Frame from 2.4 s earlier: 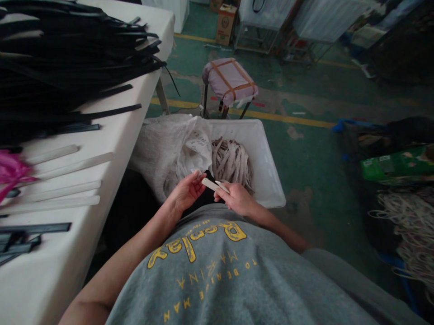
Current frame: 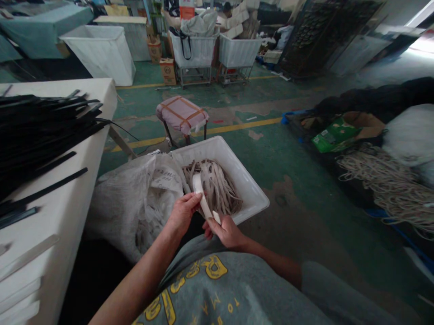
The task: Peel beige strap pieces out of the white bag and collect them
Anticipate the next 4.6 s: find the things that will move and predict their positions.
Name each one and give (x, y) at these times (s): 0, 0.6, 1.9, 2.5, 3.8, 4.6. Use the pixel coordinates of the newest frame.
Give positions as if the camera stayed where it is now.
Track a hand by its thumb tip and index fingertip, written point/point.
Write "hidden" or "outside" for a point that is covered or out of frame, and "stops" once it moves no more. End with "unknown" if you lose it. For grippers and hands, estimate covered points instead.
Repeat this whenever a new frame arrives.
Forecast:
beige strap: (207, 211) (201, 204) (189, 219) (199, 203) (180, 244) (171, 247)
beige strap: (216, 218) (208, 208) (209, 228) hidden hidden (192, 202)
left hand: (206, 196)/(207, 199) (200, 198)/(201, 200) (185, 205)/(187, 205) (188, 204)/(203, 219) unknown
right hand: (206, 212)/(203, 225) (197, 210)/(194, 223) (199, 222)/(192, 222) (197, 195)/(192, 195) (164, 205)/(176, 216) (173, 213)/(174, 212)

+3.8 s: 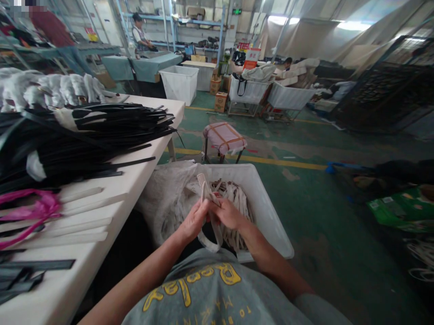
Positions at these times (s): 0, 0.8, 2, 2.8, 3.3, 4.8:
beige strap: (207, 240) (205, 235) (220, 216) (236, 209) hidden hidden
beige strap: hidden (230, 207) (243, 203) (261, 226) (257, 206) (225, 221)
right hand: (204, 202)/(208, 216) (213, 209)/(212, 210) (226, 203)/(235, 214) (260, 191)/(255, 192) (256, 172)/(253, 169) (216, 225)/(214, 233)

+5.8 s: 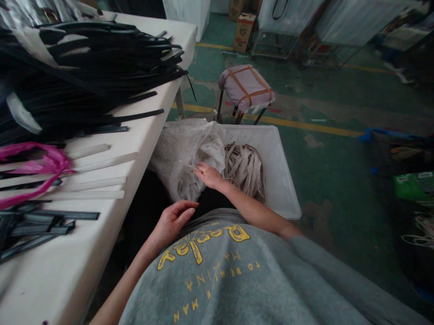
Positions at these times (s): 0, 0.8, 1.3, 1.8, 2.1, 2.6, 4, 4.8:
beige strap: (197, 169) (214, 141) (219, 194) (225, 165) (217, 155) (210, 136) (222, 185) (275, 182)
white translucent sleeve: hidden (202, 164) (204, 186) (204, 203) (208, 202) (197, 164) (211, 159) (280, 149)
right hand: (193, 172)/(193, 175) (206, 148)/(201, 151) (210, 191)/(197, 188) (222, 175)/(215, 179) (207, 165)/(206, 170) (202, 139)/(195, 149) (219, 193)/(219, 203) (275, 196)/(258, 201)

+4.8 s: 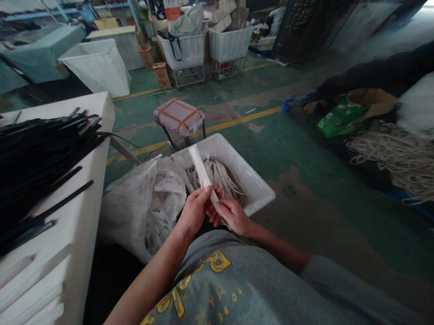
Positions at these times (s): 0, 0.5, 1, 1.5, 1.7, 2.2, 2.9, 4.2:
beige strap: (212, 194) (203, 203) (203, 202) (199, 212) (201, 213) (194, 210) (186, 212) (186, 226)
white translucent sleeve: (199, 166) (191, 176) (200, 188) (197, 194) (198, 198) (184, 194) (178, 190) (181, 202)
left hand: (210, 187)/(217, 189) (199, 190)/(202, 190) (193, 193)/(204, 198) (195, 198)/(196, 203) (198, 201)/(197, 209) (183, 198)/(181, 209) (176, 196)/(180, 198) (178, 205)/(181, 205)
right hand: (215, 207)/(212, 217) (201, 211)/(202, 223) (200, 211)/(200, 223) (199, 227)/(203, 240) (199, 223)/(206, 241) (192, 219)/(196, 235) (184, 228)/(186, 241) (195, 207)/(191, 206)

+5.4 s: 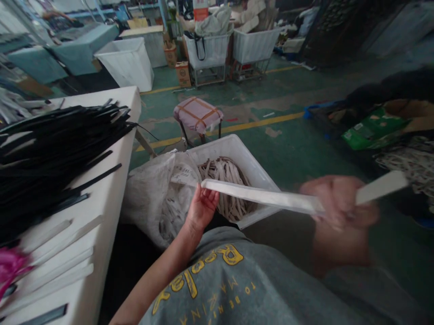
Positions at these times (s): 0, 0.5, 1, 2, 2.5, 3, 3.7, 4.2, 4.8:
beige strap: (271, 198) (224, 190) (204, 234) (208, 187) (234, 172) (236, 176) hidden hidden hidden
left hand: (199, 184)/(207, 183) (140, 174)/(150, 170) (199, 206)/(205, 212) (214, 210)/(219, 216) (194, 215)/(195, 213) (198, 223)/(197, 217) (195, 239)/(196, 230) (190, 240)/(192, 234) (175, 214)/(181, 215)
right hand: (338, 205)/(315, 216) (305, 174)/(298, 180) (192, 184)/(187, 190) (206, 173)/(200, 179) (236, 151)/(231, 153) (241, 155)/(241, 155) (198, 193)/(194, 194) (181, 205)/(183, 207) (185, 234)/(190, 235)

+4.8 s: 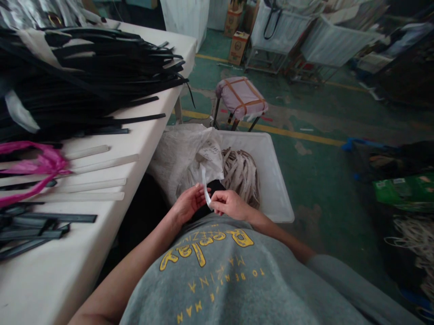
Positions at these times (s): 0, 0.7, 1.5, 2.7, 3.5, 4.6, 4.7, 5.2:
white translucent sleeve: (205, 189) (188, 191) (187, 185) hidden hidden (158, 184) (161, 184) (142, 178)
bunch of beige straps: (80, 177) (80, 177) (80, 177) outside (47, 185) (172, 198) (166, 199) (178, 198)
pink plastic loop: (33, 168) (33, 168) (33, 168) (33, 168) (59, 166) (97, 172) stops
left hand: (200, 183)/(205, 186) (194, 191)/(195, 191) (198, 199)/(201, 203) (177, 183)/(179, 186) (166, 178)/(170, 183) (162, 183)/(159, 186) (162, 183)/(160, 186) (144, 178)/(141, 177)
right hand: (208, 205)/(211, 207) (183, 172)/(181, 178) (173, 161)/(175, 170) (79, 189)/(76, 174) (132, 172)/(134, 173) (209, 219)/(206, 211) (192, 218)/(191, 213) (203, 218)/(207, 218)

